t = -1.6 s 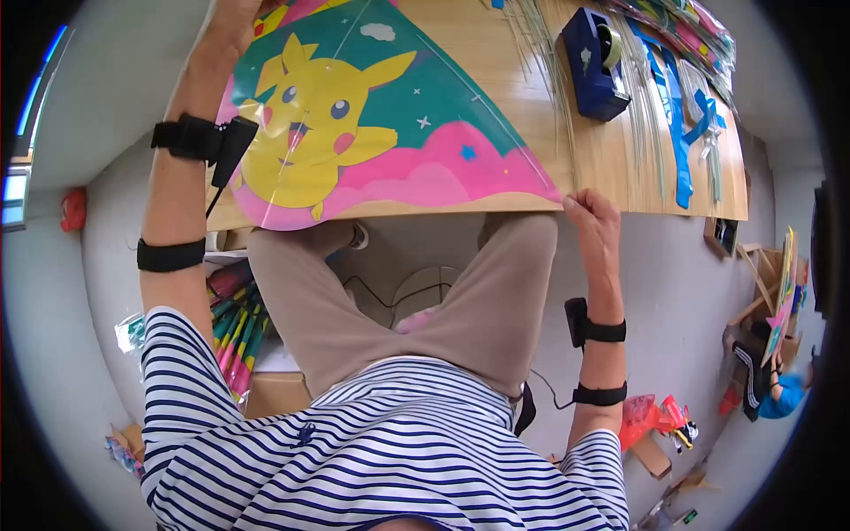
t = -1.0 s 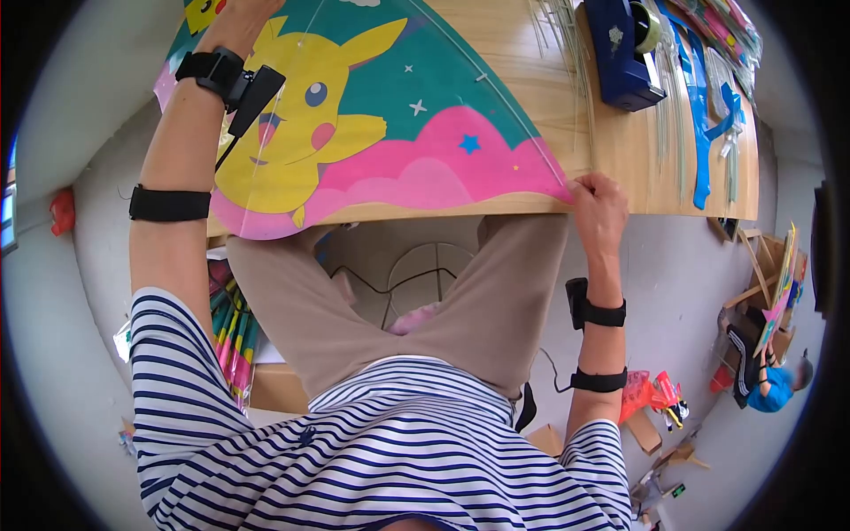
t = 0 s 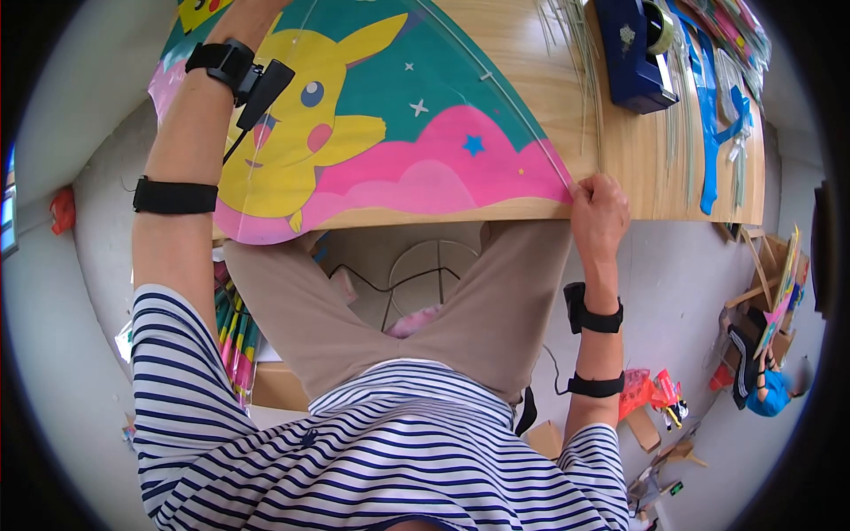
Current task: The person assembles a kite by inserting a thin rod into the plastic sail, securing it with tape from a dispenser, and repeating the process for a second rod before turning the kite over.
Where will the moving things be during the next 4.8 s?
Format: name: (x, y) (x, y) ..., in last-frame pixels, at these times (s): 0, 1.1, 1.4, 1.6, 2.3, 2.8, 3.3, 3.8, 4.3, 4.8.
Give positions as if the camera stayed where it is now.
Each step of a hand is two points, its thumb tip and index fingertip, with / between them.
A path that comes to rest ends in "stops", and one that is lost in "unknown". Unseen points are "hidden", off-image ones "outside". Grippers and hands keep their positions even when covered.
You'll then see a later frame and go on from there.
thin white rod: hidden (480, 66) (480, 67) (481, 67) (482, 67) (481, 67) (483, 72) (483, 73) (477, 64) (467, 45)

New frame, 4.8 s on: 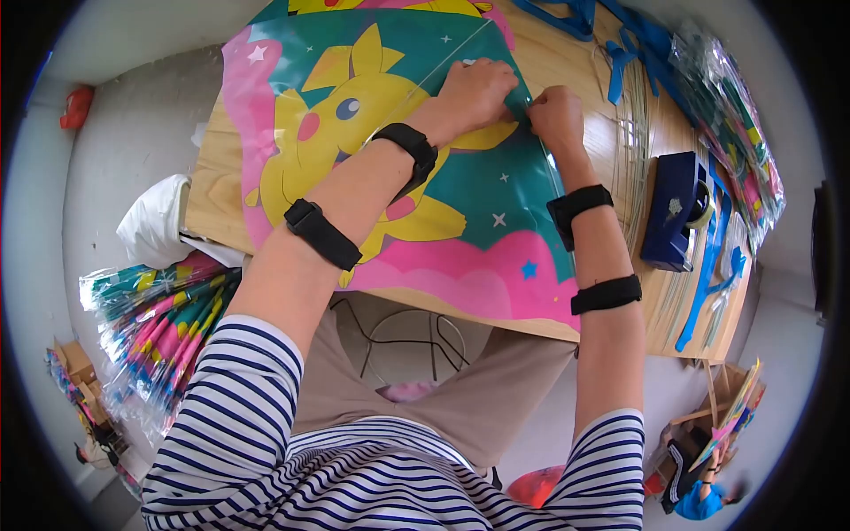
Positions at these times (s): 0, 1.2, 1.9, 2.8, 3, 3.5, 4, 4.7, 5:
Pikachu kite sail: (385, 143) (400, 156) stops
thin white rod: (551, 173) (560, 201) (562, 208) stops
piece of clear tape: hidden hidden hidden hidden hidden (675, 273) (670, 266) (586, 246) (570, 219)
left hand: (505, 117)/(511, 87) (527, 147)/(540, 118) (530, 181)/(545, 149) (500, 340)/(514, 317) (475, 373)/(483, 352) (486, 395)/(493, 375) (486, 393)/(492, 373) (520, 337)/(535, 315) (528, 307)/(547, 280)
right hand: (534, 108)/(537, 108) (577, 215)/(575, 213) (590, 290)/(586, 289) (699, 254)/(693, 251) (697, 254)/(692, 252) (680, 287)/(673, 284) (675, 276)/(669, 273) (593, 249)/(594, 254) (575, 222)/(579, 227)

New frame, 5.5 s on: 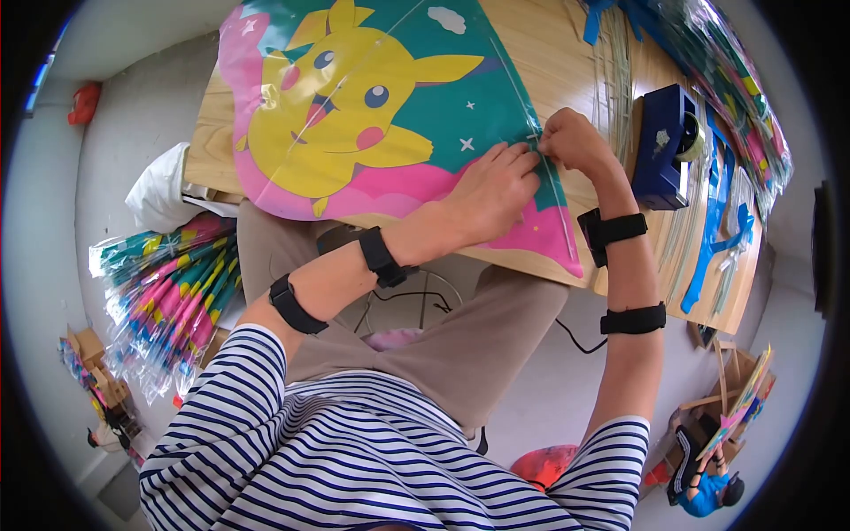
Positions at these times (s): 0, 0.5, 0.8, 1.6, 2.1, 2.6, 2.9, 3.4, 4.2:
right hand: (544, 147)/(552, 149) (545, 146)/(552, 149) (543, 145)/(552, 145) (547, 135)/(551, 145) (560, 140)/(565, 136) (536, 142)/(544, 139) (538, 140)/(547, 136) (538, 144)/(551, 148) (694, 193)/(689, 191)

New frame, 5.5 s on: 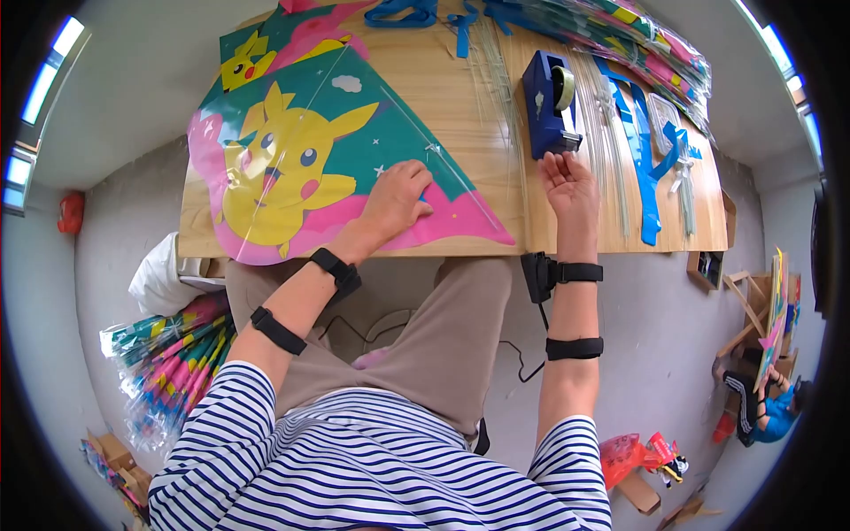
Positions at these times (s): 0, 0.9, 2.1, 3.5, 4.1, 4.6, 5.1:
piece of clear tape: (566, 151) (435, 140) (425, 141) (422, 139) (423, 140) (427, 138) hidden
left hand: (428, 210)/(426, 185) (411, 204)/(410, 179) (418, 191)/(411, 167) stops
right hand: (573, 151)/(567, 156) (442, 139)/(448, 142) (427, 140)/(435, 136) (430, 132)/(432, 132) (424, 138)/(436, 133) (434, 151)/(446, 146) (440, 146)/(449, 141)

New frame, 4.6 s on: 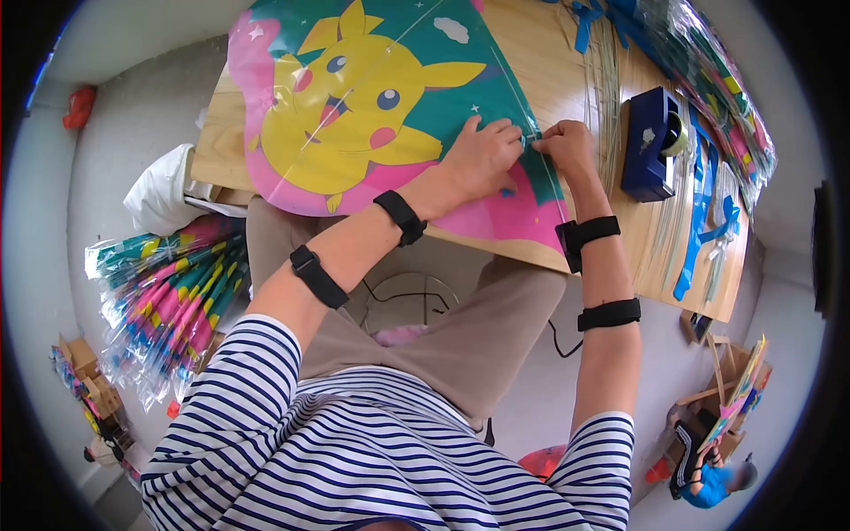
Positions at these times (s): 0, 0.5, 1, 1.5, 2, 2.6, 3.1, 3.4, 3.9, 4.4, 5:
Pikachu kite sail: (379, 94) (379, 94) (379, 94) (377, 95) (372, 98) (384, 102) (391, 69) (340, 73) (369, 79) (378, 91) (360, 103)
thin white rod: (533, 135) (533, 135) (533, 135) (534, 140) (528, 127) (546, 83) outside (307, 68) (345, 77) hidden hidden
left hand: (508, 187)/(511, 154) (509, 186)/(512, 152) (507, 187)/(511, 152) (508, 189)/(512, 156) (304, 154)/(294, 123) (338, 194)/(321, 168) (523, 140)/(529, 106) (459, 61)/(456, 45) (458, 75)/(449, 52) (455, 157)/(457, 107) (433, 154)/(436, 121)
right hand: (534, 142)/(545, 141) (541, 140)/(548, 136) (537, 126)/(537, 126) (548, 168)/(557, 168) (552, 216)/(564, 209) (597, 159)/(600, 158) (438, 20)/(447, 9) (424, 41)/(423, 28) (501, 146)/(509, 129) (591, 120)/(595, 120) (550, 276)/(551, 274)

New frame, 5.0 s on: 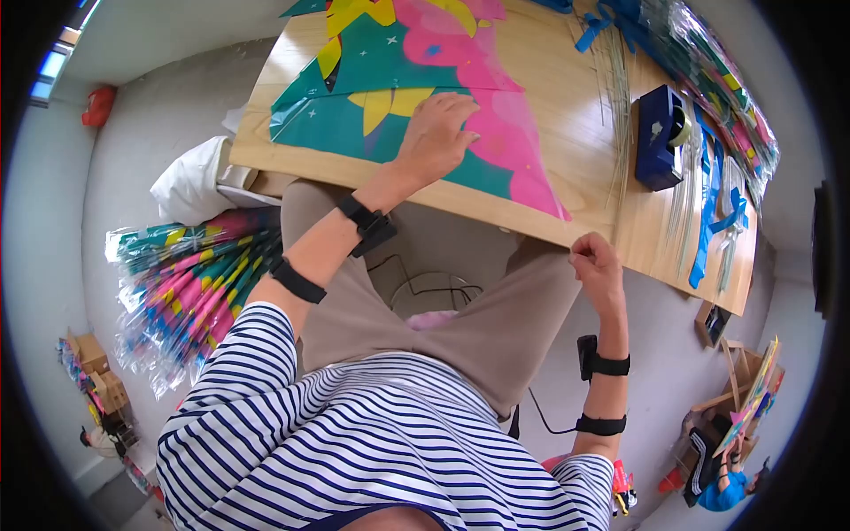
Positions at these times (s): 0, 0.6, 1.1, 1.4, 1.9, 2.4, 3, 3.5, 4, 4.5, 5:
thin white rod: (491, 166) (424, 145) (445, 160) (445, 169) (452, 172) (451, 172) (451, 171) (460, 170) (463, 167) (458, 167) (462, 174)
left hand: (472, 137)/(475, 108) (410, 155)/(412, 146) (440, 158)/(443, 155) (439, 165)/(441, 166) (442, 167)/(443, 168) (441, 166)/(442, 168) (441, 166)/(448, 165) (445, 167)/(453, 169) (454, 170)/(462, 166) (447, 164)/(452, 162) (446, 170)/(448, 169)
right hand: (577, 252)/(578, 250) (518, 190)/(513, 185) (525, 196)/(519, 190) (528, 203)/(522, 195) (564, 214)/(565, 212) (561, 213)/(562, 210) (540, 205)/(542, 200) (552, 205)/(551, 201) (554, 205)/(554, 204) (557, 204)/(555, 201) (566, 212)/(572, 210)

